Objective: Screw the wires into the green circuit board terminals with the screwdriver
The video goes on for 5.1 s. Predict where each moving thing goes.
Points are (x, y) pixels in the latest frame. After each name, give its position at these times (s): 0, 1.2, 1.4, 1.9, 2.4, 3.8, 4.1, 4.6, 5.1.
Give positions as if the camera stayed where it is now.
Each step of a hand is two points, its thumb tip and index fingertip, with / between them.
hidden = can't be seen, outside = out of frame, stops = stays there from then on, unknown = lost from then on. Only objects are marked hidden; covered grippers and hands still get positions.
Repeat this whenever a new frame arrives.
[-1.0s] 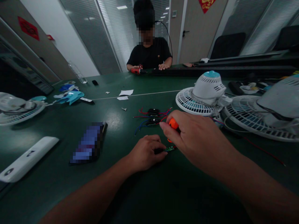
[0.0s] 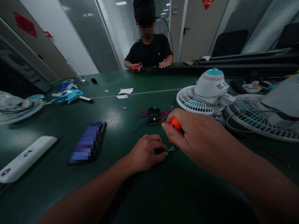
right hand: (166, 124)/(171, 130) (169, 125)/(170, 130) (168, 125)/(169, 130) (168, 126)/(168, 129) (168, 127)/(168, 130) (158, 118)/(171, 127) (161, 121)/(165, 119) (160, 123)/(166, 106) (160, 123)/(170, 118)

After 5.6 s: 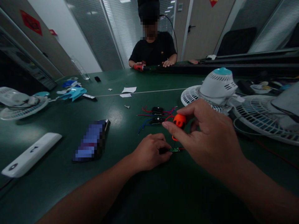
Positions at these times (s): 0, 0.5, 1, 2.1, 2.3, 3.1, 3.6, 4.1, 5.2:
right hand: (170, 123)/(177, 118) (170, 124)/(176, 118) (169, 123)/(175, 117) (172, 124)/(175, 118) (172, 125)/(174, 118) (172, 124)/(171, 115) (173, 124)/(169, 116) (174, 124)/(170, 114) (174, 118)/(172, 111)

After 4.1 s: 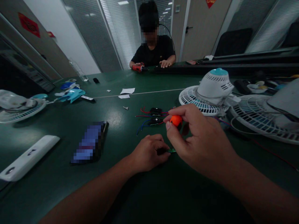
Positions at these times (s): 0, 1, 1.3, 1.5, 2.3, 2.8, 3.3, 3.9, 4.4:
right hand: (170, 125)/(167, 115) (171, 119)/(168, 112) (171, 119)/(168, 113) (172, 120)/(167, 114) (169, 122)/(168, 114) (173, 117)/(170, 111) stops

